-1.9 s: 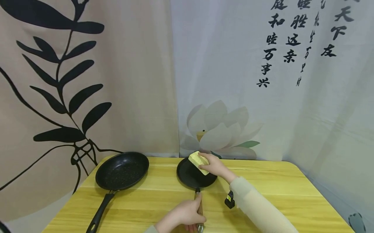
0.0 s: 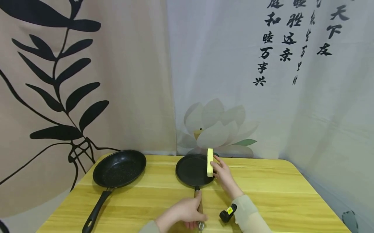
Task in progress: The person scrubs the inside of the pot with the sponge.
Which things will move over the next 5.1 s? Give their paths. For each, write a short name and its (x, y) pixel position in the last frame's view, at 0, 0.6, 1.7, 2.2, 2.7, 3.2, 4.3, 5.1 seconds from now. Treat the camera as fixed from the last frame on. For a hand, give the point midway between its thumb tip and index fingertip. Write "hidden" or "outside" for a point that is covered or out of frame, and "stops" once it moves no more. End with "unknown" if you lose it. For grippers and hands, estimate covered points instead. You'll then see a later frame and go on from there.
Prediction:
yellow sponge: (210, 162) (224, 164) (250, 163) (253, 162) (253, 162) (246, 156) (188, 153) (157, 159)
flat black pan with wooden handle: (196, 172) (208, 172) (236, 170) (240, 170) stops
left hand: (201, 205) (214, 205) (247, 202) (255, 201) (257, 200) (238, 191) (147, 184) (98, 190)
right hand: (209, 158) (222, 159) (249, 159) (252, 157) (250, 157) (243, 151) (184, 149) (153, 159)

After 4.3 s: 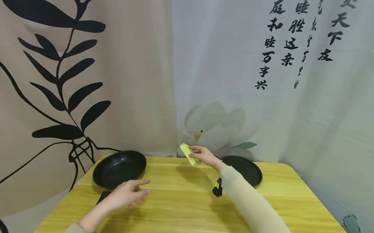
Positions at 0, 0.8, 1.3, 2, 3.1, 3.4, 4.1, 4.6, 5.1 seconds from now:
yellow sponge: (189, 154) (158, 160) (147, 167) (145, 170) (170, 169) (179, 170) (200, 170) (206, 170) (206, 170)
deep black frying pan with black handle: (120, 171) (120, 171) (119, 171) (123, 171) (149, 171) (157, 171) (179, 170) (185, 170) (185, 170)
left hand: (148, 185) (99, 190) (100, 199) (105, 200) (138, 199) (148, 199) (174, 197) (181, 197) (182, 198)
right hand: (185, 150) (154, 160) (145, 168) (143, 171) (168, 171) (177, 171) (199, 171) (205, 171) (205, 171)

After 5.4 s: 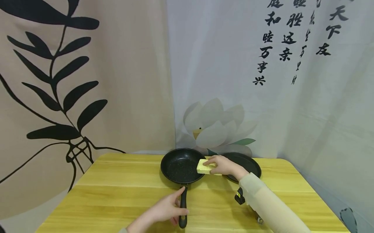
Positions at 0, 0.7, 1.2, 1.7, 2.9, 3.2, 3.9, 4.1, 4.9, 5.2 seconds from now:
yellow sponge: (205, 167) (202, 168) (199, 170) (196, 175) (187, 178) (186, 178) (182, 176) (180, 176) (178, 175) (176, 175)
right hand: (204, 168) (200, 168) (197, 169) (193, 173) (183, 176) (181, 176) (174, 173) (173, 173) (170, 172) (169, 170)

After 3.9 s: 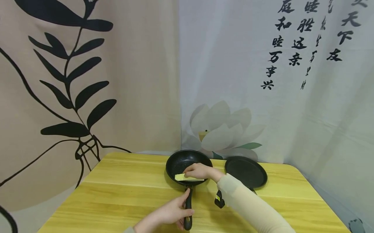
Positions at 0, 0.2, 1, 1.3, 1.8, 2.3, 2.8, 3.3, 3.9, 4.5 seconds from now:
yellow sponge: (187, 178) (186, 177) (184, 176) (182, 176) (179, 174) (178, 172) (177, 170) (176, 167) (177, 164) (178, 161)
right hand: (180, 175) (179, 174) (176, 173) (174, 171) (172, 169) (171, 166) (170, 164) (171, 162) (172, 163) (175, 165)

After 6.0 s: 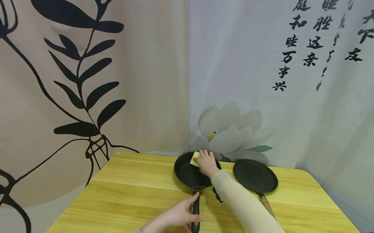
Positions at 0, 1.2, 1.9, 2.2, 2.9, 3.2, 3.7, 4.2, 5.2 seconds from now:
yellow sponge: (196, 159) (208, 160) (209, 161) (210, 163) (212, 169) (213, 171) (213, 176) (212, 180) (206, 181)
right hand: (193, 163) (205, 164) (207, 164) (209, 165) (210, 170) (210, 172) (210, 176) (207, 179) (199, 182)

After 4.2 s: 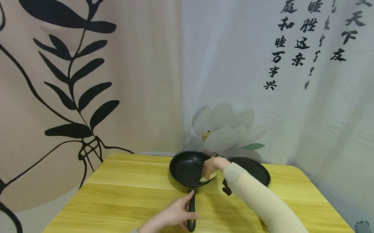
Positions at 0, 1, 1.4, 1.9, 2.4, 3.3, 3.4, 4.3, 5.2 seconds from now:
yellow sponge: (207, 178) (201, 180) (200, 181) (197, 181) (194, 180) (186, 178) (185, 178) (179, 174) (179, 170)
right hand: (202, 178) (193, 181) (192, 181) (190, 180) (185, 179) (175, 173) (174, 173) (170, 168) (171, 164)

